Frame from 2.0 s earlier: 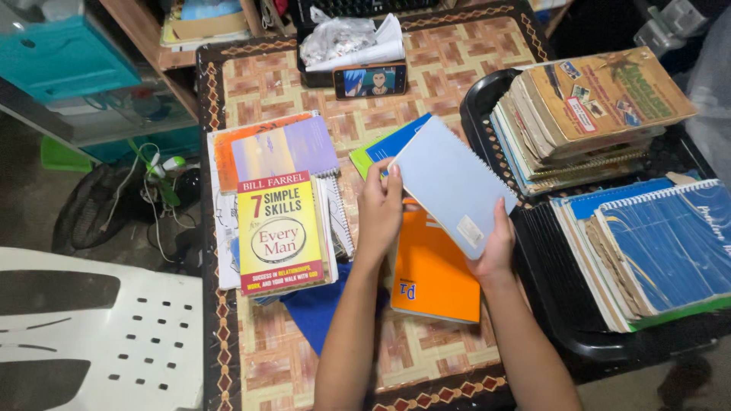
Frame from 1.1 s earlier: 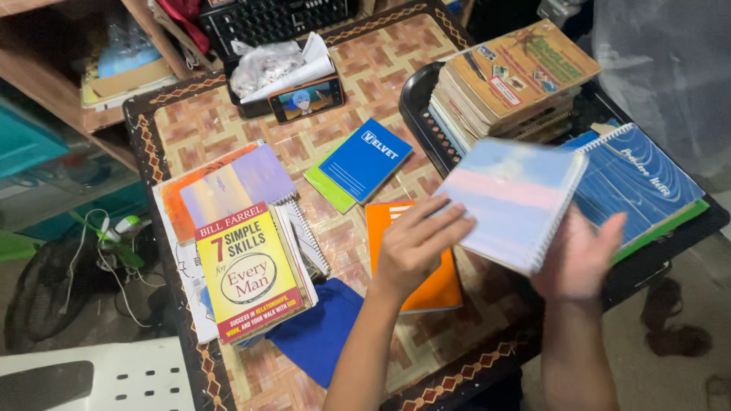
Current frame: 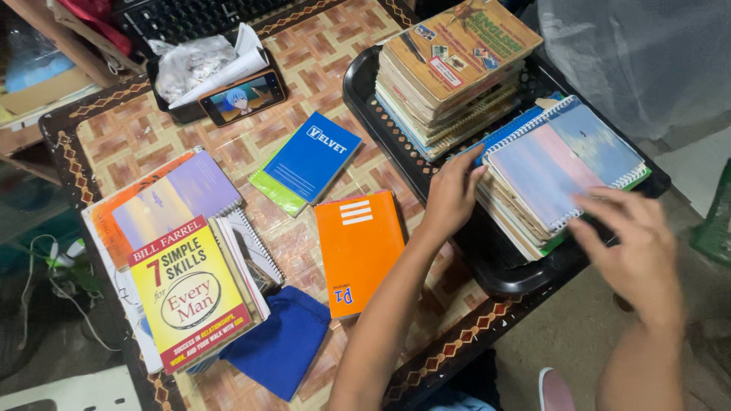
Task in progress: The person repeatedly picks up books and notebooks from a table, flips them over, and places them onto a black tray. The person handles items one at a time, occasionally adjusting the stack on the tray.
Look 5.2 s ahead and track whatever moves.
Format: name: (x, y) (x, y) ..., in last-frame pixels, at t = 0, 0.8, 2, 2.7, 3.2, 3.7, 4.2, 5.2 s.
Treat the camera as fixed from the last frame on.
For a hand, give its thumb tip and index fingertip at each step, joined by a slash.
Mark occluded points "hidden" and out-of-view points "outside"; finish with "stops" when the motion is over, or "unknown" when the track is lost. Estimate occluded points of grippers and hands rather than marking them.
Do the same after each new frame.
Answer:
pastel blue and pink spiral notebook: (564, 163) (566, 162) (543, 162) stops
purple and yellow spiral notebook: (177, 201) (177, 201) (177, 201) (177, 201) (179, 191) (322, 179) (388, 206) (492, 172)
left hand: (486, 168)/(481, 144) (490, 165)/(489, 150) (453, 179)/(446, 159) (257, 223)/(245, 219) (252, 225)/(239, 219) (288, 208)/(297, 194) (335, 217)/(342, 199) (466, 199)/(461, 185)
right hand: (573, 225)/(581, 194) (554, 227)/(552, 210) (504, 216)/(509, 192) (231, 205)/(236, 202) (223, 173)/(235, 173) (376, 193)/(384, 191) (436, 235)/(428, 210) (515, 240)/(527, 192)

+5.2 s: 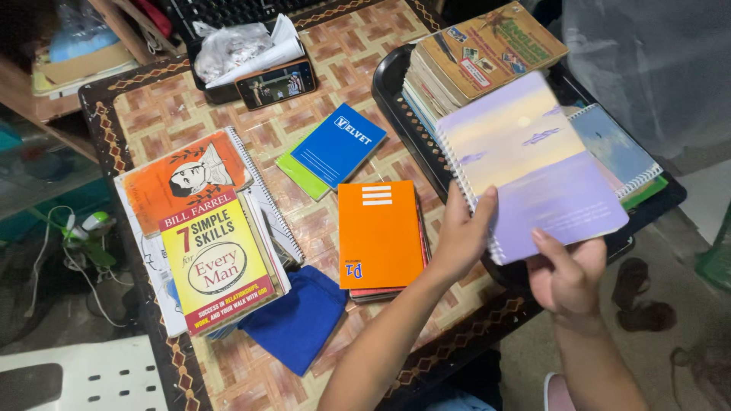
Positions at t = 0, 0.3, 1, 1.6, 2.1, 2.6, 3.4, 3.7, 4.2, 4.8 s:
purple and yellow spiral notebook: (530, 167) (589, 174) (609, 163) (603, 165) (597, 166) (593, 162) (556, 176) stops
worn orange book with a portrait: (188, 180) (188, 180) (188, 180) (188, 180) (188, 180) (188, 180) (188, 180) (188, 180) (192, 175) (313, 103)
left hand: (498, 193)/(492, 181) (543, 160)/(542, 151) (540, 146)/(543, 132) (531, 156)/(540, 140) (529, 162)/(536, 141) (525, 160)/(529, 141) (298, 207)/(306, 206) (290, 211)/(297, 208) (285, 215)/(297, 213) (275, 212)/(283, 196)
right hand: (545, 236)/(559, 191) (637, 194)/(663, 147) (621, 178)/(696, 147) (576, 238)/(587, 213) (575, 230)/(584, 211) (572, 223)/(581, 206) (324, 237)/(317, 222) (235, 186)/(238, 173) (226, 170)/(246, 142) (347, 86)/(357, 74)

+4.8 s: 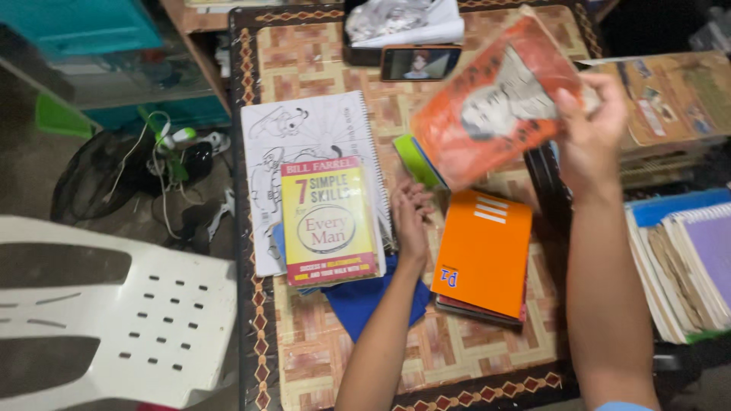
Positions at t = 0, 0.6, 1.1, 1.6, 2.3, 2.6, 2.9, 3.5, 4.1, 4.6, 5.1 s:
purple and yellow spiral notebook: (710, 251) (710, 251) (710, 251) (710, 251) (710, 251) (710, 251) (710, 251) (710, 251) (710, 251) (710, 251) outside
worn orange book with a portrait: (500, 100) (575, 255) outside outside outside outside outside outside outside outside outside
left hand: (403, 195)/(410, 180) (546, 245)/(546, 225) outside outside outside outside outside outside outside outside outside
right hand: (557, 95)/(573, 84) (618, 289)/(624, 251) outside outside outside outside outside outside outside outside outside

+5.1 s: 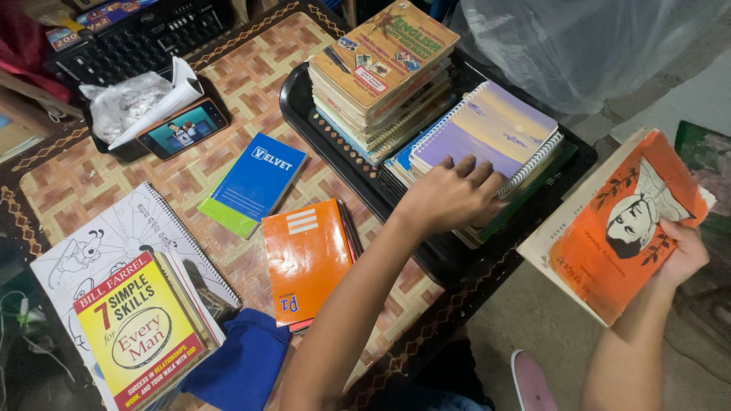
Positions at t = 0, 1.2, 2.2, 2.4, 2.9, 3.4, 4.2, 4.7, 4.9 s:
pastel blue and pink spiral notebook: hidden (540, 143) (464, 70) (481, 68) (530, 63) (596, 57) (549, 156) (549, 147) hidden
purple and yellow spiral notebook: (485, 137) (471, 126) hidden hidden hidden (503, 93) (489, 142) (488, 143) (497, 147)
worn orange book with a portrait: (623, 226) (610, 215) (577, 193) (527, 145) (502, 152) (513, 189) hidden hidden hidden
dark blue spiral notebook: hidden hidden (469, 87) (360, 70) (370, 79) hidden hidden hidden hidden
left hand: (500, 204)/(490, 178) (464, 185)/(473, 181) (420, 127)/(407, 111) (330, 107)/(327, 108) (336, 132)/(323, 118) (492, 135)/(496, 116) (492, 222)/(508, 184) (468, 95)/(434, 86) (491, 118)/(463, 107)
right hand: (668, 223)/(661, 197) (654, 216)/(647, 190) (621, 186)/(609, 158) (571, 142)/(570, 115) (533, 138)/(534, 119) (599, 115)/(583, 130) (542, 141)/(563, 128) (614, 146)/(603, 130) (607, 146)/(592, 129)

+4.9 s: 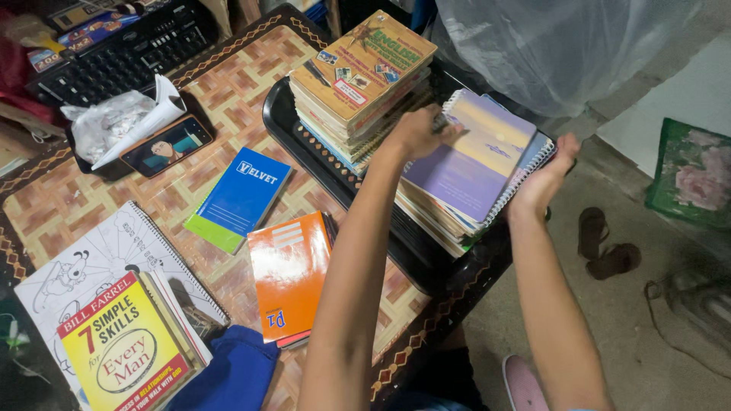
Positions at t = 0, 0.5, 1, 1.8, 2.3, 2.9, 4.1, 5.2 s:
left hand: (465, 127)/(439, 116) (465, 133)/(452, 117) (459, 121)/(447, 114) (400, 182)/(367, 155) (404, 176)/(377, 150) (389, 166)/(364, 136) (502, 103)/(449, 100) (495, 101)/(448, 96)
right hand: (580, 149)/(566, 132) (575, 150)/(571, 131) (574, 149)/(567, 128) (558, 64)/(483, 84) (545, 66)/(474, 89) (554, 66)/(479, 80) (624, 114)/(591, 106) (572, 103)/(553, 106)

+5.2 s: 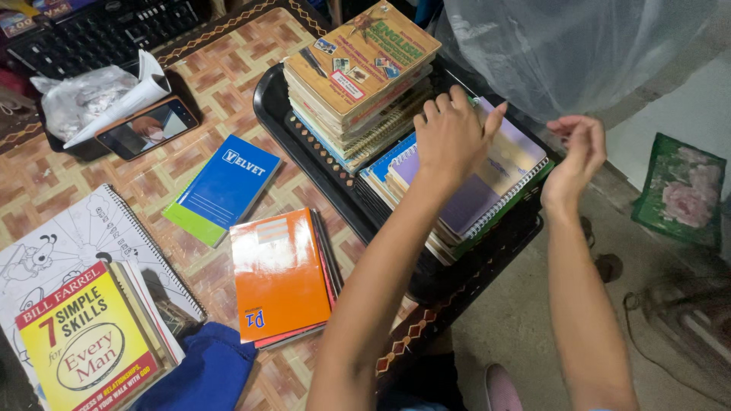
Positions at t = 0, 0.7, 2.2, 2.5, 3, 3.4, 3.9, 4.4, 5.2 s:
purple and yellow spiral notebook: (485, 166) (416, 176) stops
yellow 7 Simple Skills book: (87, 342) (87, 342) (112, 319) (185, 283) (296, 209) (271, 228) (270, 227) (282, 239) (286, 265)
left hand: (508, 111)/(459, 100) (219, 270)/(192, 261) (154, 323)/(77, 330) (209, 306)/(167, 292) (227, 268)/(186, 239) (212, 259)/(210, 253) (207, 261)/(209, 249) (232, 274)/(228, 276) (245, 295)/(226, 292)
right hand: (585, 120)/(565, 121) (251, 274)/(250, 239) (284, 220)/(287, 195) (274, 227)/(273, 210) (293, 219)/(277, 203) (276, 236)/(271, 218) (279, 235)/(272, 207) (283, 232)/(282, 219) (273, 275)/(280, 226)

